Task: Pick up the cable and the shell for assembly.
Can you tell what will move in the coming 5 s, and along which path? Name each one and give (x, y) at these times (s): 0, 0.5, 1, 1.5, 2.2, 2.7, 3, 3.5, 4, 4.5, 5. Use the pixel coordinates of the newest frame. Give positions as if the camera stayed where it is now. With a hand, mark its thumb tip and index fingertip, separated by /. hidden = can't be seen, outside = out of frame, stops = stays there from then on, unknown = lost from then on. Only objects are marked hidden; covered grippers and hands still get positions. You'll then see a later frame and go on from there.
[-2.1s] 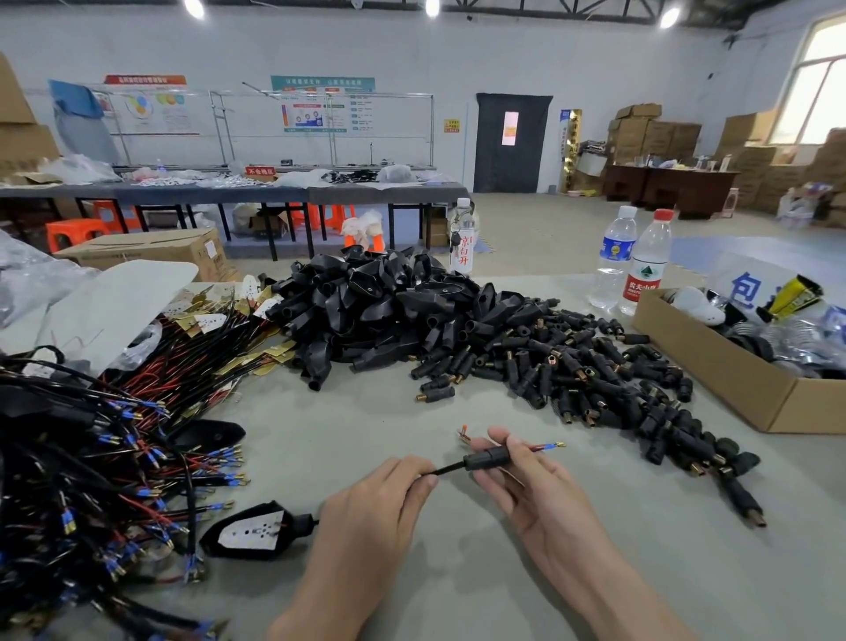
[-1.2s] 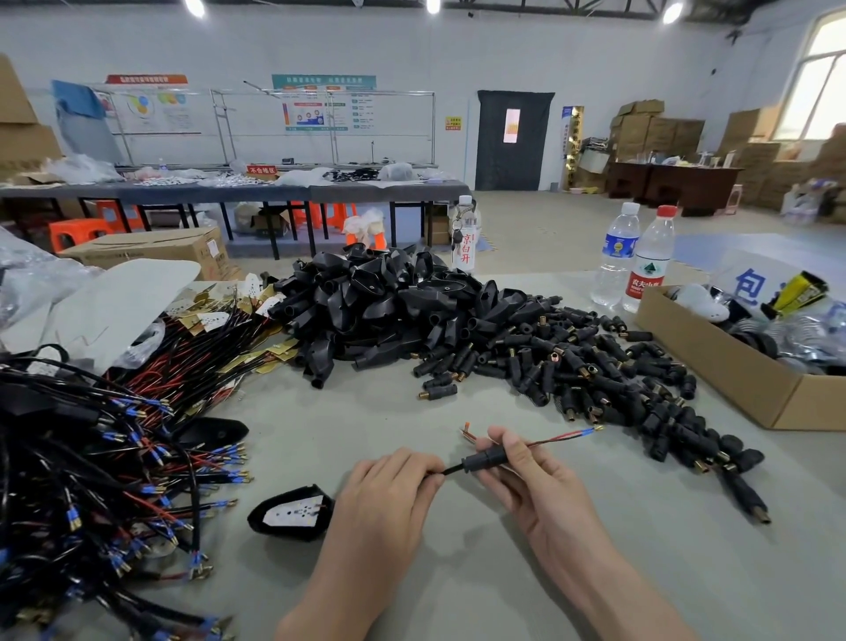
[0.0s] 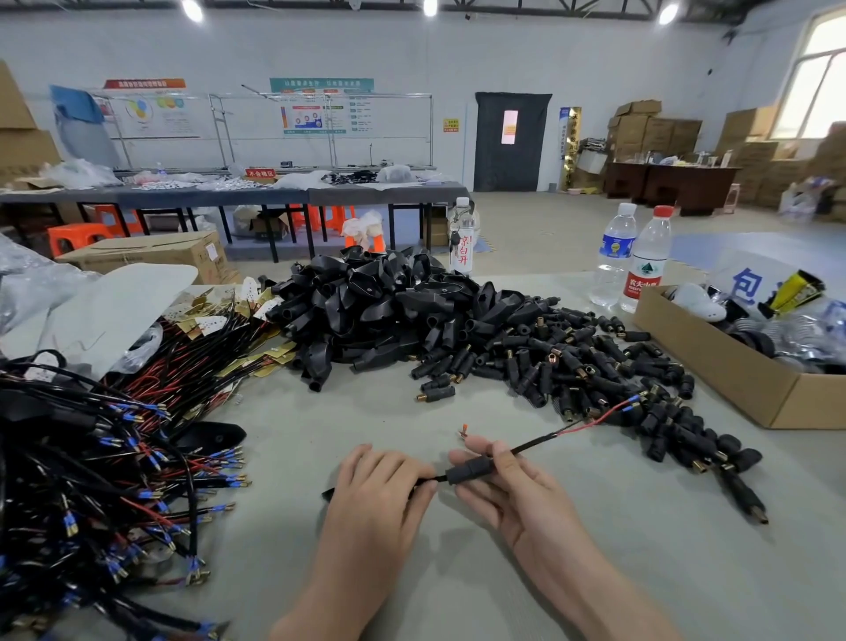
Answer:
black lamp shell with cable and stem: (449, 476) (451, 475) (440, 470) (438, 469) (445, 470) (442, 469) (435, 478) (430, 473) (400, 472) (256, 493) outside
left hand: (431, 481)/(430, 486) (437, 484)/(436, 483) (416, 488)/(406, 487) (419, 488)/(412, 485) (436, 490)/(428, 475) (440, 484)/(431, 468) (447, 487)/(428, 462) (445, 480)/(429, 454) (417, 476)/(405, 461) (278, 502)/(268, 482) outside
right hand: (495, 446)/(463, 445) (491, 445)/(458, 443) (504, 438)/(485, 434) (506, 437)/(488, 440) (486, 457)/(470, 440) (474, 464)/(459, 445) (455, 473)/(441, 458) (470, 457)/(457, 456) (518, 443)/(497, 436) (318, 477)/(307, 482) (249, 414)/(222, 404)

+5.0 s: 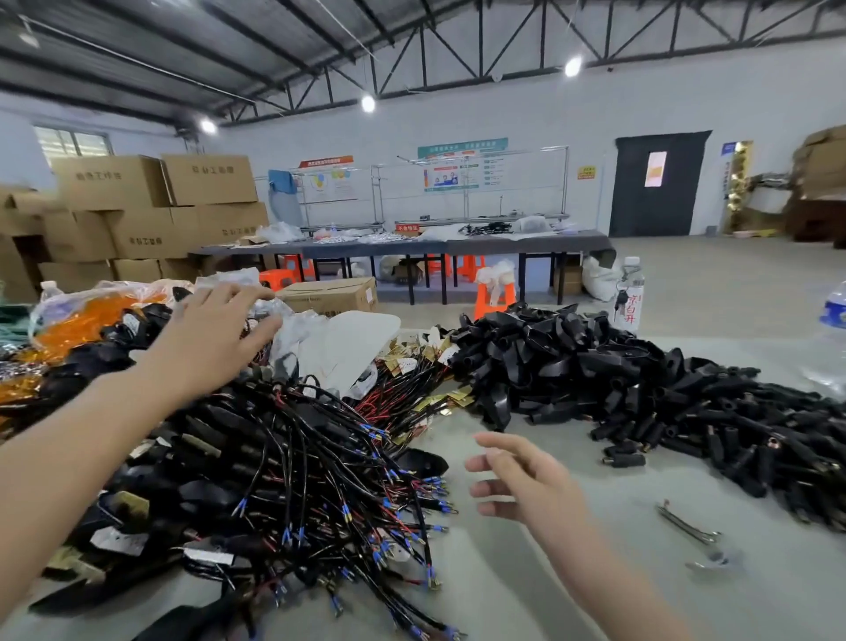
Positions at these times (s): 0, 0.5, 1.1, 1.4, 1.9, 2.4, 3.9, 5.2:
black cable with yellow LED board: hidden hidden (423, 383) (439, 384) (442, 300) (544, 399) (505, 522) (506, 532)
black rubber stem with brass thread: (625, 460) (625, 460) (625, 460) (625, 460) (625, 460) (625, 460) (610, 458) (706, 543)
left hand: (277, 318)/(266, 295) (422, 377)/(409, 359) (436, 404)/(431, 395) (440, 403)/(435, 415) (442, 287)/(441, 292) (502, 369)/(512, 376) (593, 586)/(597, 587) (575, 513)/(588, 506)
right hand: (492, 454)/(473, 443) (515, 433)/(502, 423) (530, 432)/(517, 422) (549, 431)/(534, 419) (635, 453)/(614, 447) (678, 530)/(661, 503) (633, 469)/(618, 447) (710, 455)/(709, 407)

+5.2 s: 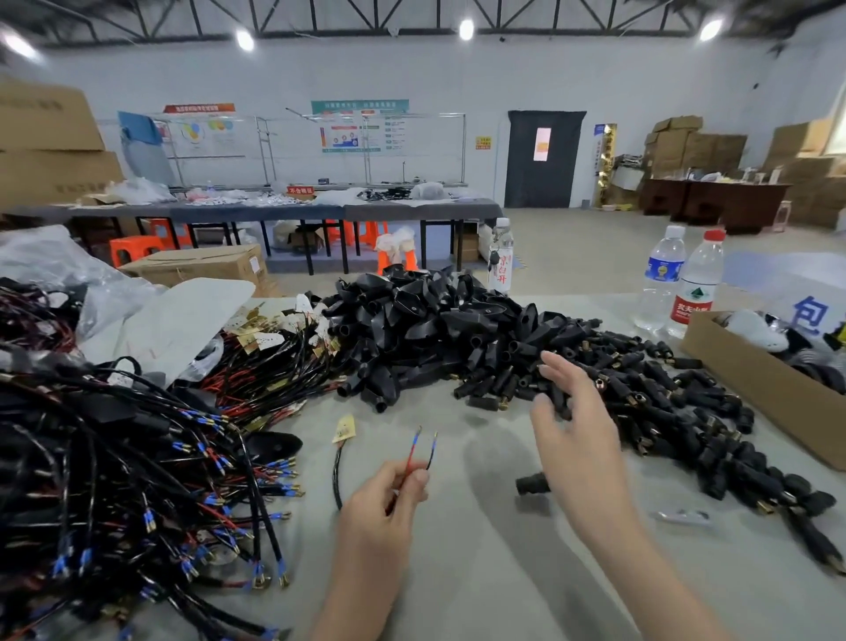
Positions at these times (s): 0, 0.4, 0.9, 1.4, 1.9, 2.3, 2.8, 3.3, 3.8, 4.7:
black cable with yellow LED board: (344, 508) (303, 457) (320, 494) (369, 518) (390, 519) (385, 520) (386, 519) (401, 527) (489, 512) (536, 516)
black pointed lamp shell: hidden (383, 379) (437, 414) (495, 481) (511, 489) (505, 490) (495, 492) (494, 516) (466, 526) (477, 529)
left hand: (419, 474)/(429, 465) (340, 448)/(351, 420) (396, 456)/(399, 439) (470, 506)/(468, 499) (482, 506)/(495, 502) (478, 498)/(488, 492) (480, 501)/(488, 489) (479, 515)/(488, 490) (491, 534)/(482, 518) (415, 501)/(415, 463)
right hand: (538, 399)/(537, 353) (375, 387)/(396, 371) (450, 412)/(435, 423) (502, 504)/(491, 492) (481, 542)/(475, 491) (490, 518)/(486, 485) (472, 533)/(470, 488) (515, 488)/(496, 488) (565, 466)/(541, 475) (626, 464)/(614, 463)

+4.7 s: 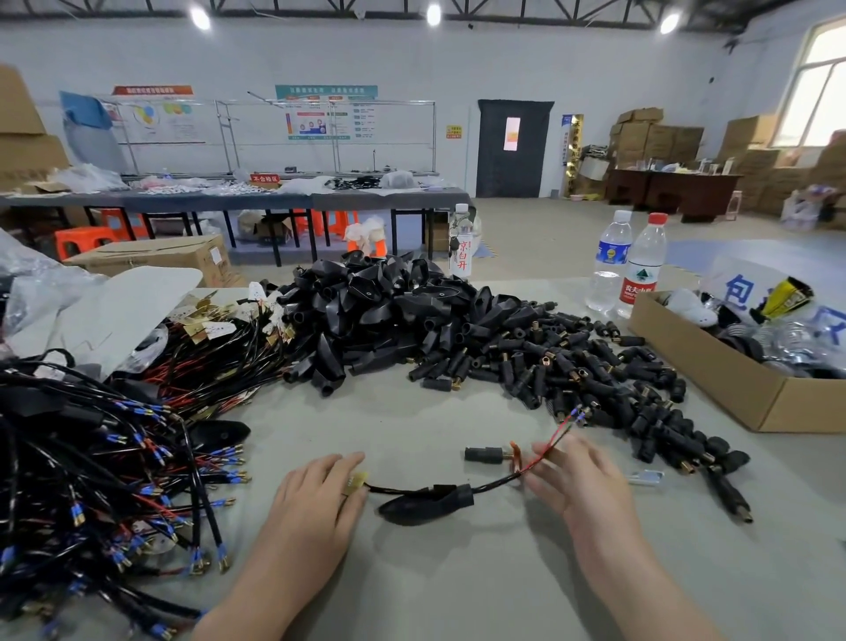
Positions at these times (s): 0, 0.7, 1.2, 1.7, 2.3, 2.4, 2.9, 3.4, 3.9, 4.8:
black cable with yellow LED board: (478, 489) (511, 471) (508, 471) (447, 473) (422, 467) (385, 493) (350, 500) (363, 493) (362, 488) (365, 497)
black pointed lamp shell: (423, 505) (426, 501) (421, 496) (374, 497) (283, 491) (260, 492) (238, 494) stops
black rubber stem with brass thread: (486, 455) (486, 455) (486, 455) (486, 455) (486, 455) (486, 455) (483, 454) (484, 462) (495, 449) (439, 470)
left hand: (361, 482)/(364, 444) (410, 501)/(412, 472) (393, 506)/(420, 500) (391, 498)/(386, 496) (421, 489)/(417, 451) (434, 494)/(434, 467) (388, 473)/(413, 450) (408, 470)/(394, 478) (398, 464)/(390, 472) (401, 464)/(401, 473)
right hand: (563, 435)/(553, 435) (462, 483)/(467, 462) (458, 487)/(462, 472) (478, 455)/(458, 457) (465, 464)/(454, 470) (443, 484)/(433, 489) (485, 457)/(477, 439) (493, 462)/(484, 446) (511, 453)/(494, 439) (457, 473)/(451, 455)

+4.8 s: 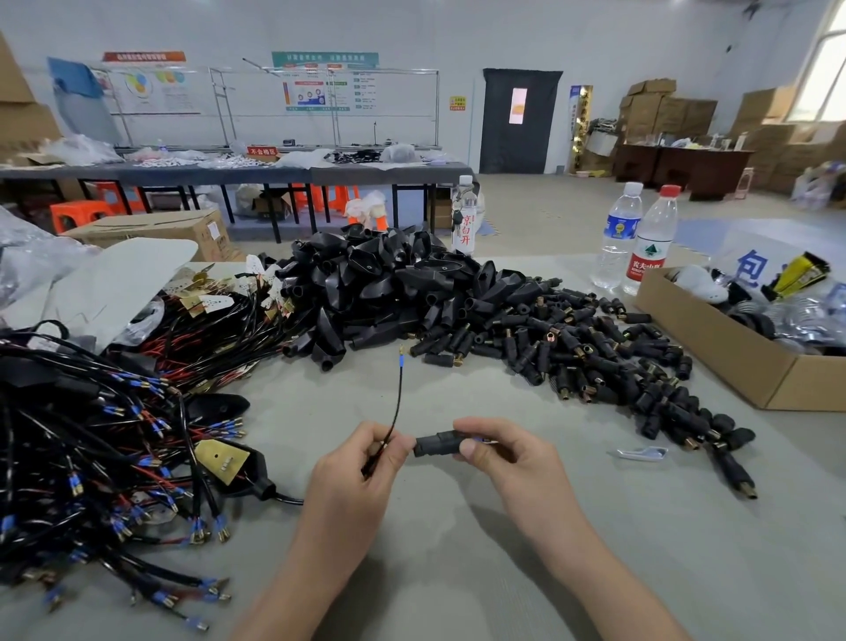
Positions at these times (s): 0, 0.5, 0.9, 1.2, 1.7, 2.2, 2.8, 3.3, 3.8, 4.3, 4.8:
black cable with yellow LED board: (366, 470) (363, 495) (375, 500) (379, 492) (379, 496) (385, 493) (386, 500) (394, 499) (397, 504) (378, 505) (378, 500)
black pointed lamp shell: (235, 468) (249, 469) (255, 472) stops
black rubber stem with brass thread: (442, 444) (448, 448) (460, 444) (455, 447) (462, 439) (465, 435) (462, 438) (462, 440) (459, 441) (449, 445) (450, 443)
left hand: (403, 439)/(403, 447) (354, 406)/(386, 419) (378, 416)/(387, 403) (388, 425)/(406, 418) (369, 453)/(401, 438) (370, 449)/(403, 448) (377, 448)/(404, 440) (415, 452)/(416, 457) (408, 453)/(407, 464) (415, 448)/(413, 447) (416, 444)/(421, 448)
right hand: (460, 448)/(454, 429) (472, 446)/(462, 431) (483, 440)/(479, 427) (479, 444)/(479, 430) (486, 438)/(493, 426) (490, 434)/(500, 424) (486, 436)/(496, 428) (487, 437)/(497, 430) (483, 435)/(497, 433) (475, 441)/(488, 437) (475, 442)/(487, 439)

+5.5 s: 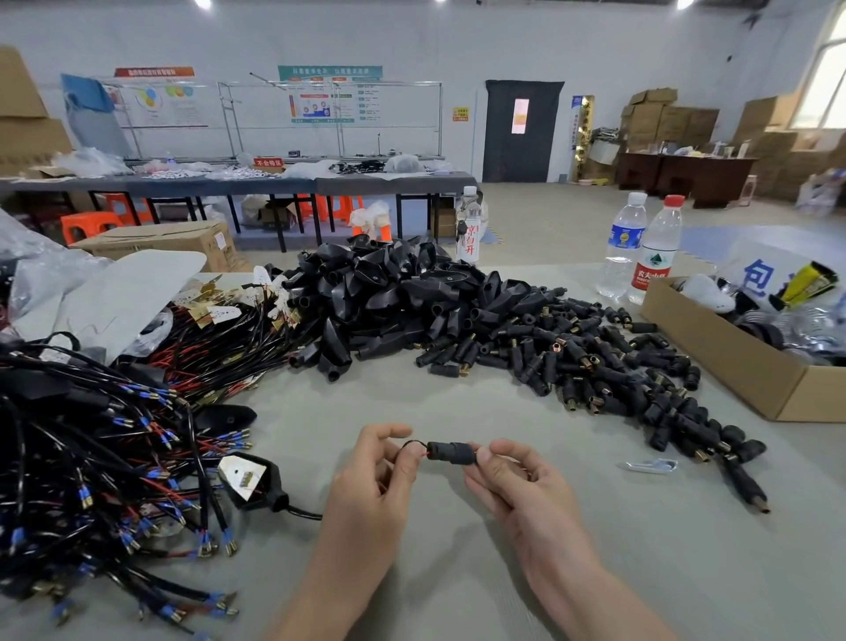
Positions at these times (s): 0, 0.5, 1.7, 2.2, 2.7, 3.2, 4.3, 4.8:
black cable with yellow LED board: (364, 509) (372, 495) (377, 487) (388, 486) (418, 468) (425, 456) (441, 466) (429, 455)
black pointed lamp shell: (251, 482) (246, 473) (254, 470) (259, 477) (296, 469) (304, 481) (306, 497) (317, 489)
black rubber stem with brass thread: (452, 452) (455, 455) (438, 466) (454, 462) (458, 458) (480, 444) (476, 456) (476, 446)
left hand: (417, 451)/(417, 439) (425, 460)/(428, 457) (434, 474)/(432, 471) (442, 472)/(444, 446) (424, 468)/(423, 471) (405, 455)/(402, 464) (429, 468)/(424, 474) (401, 459)/(399, 465)
right hand: (479, 454)/(485, 447) (484, 457)/(486, 444) (501, 438)/(504, 430) (477, 450)/(460, 448) (482, 448)/(469, 436) (506, 433)/(492, 425) (497, 436)/(486, 440) (504, 436)/(485, 436)

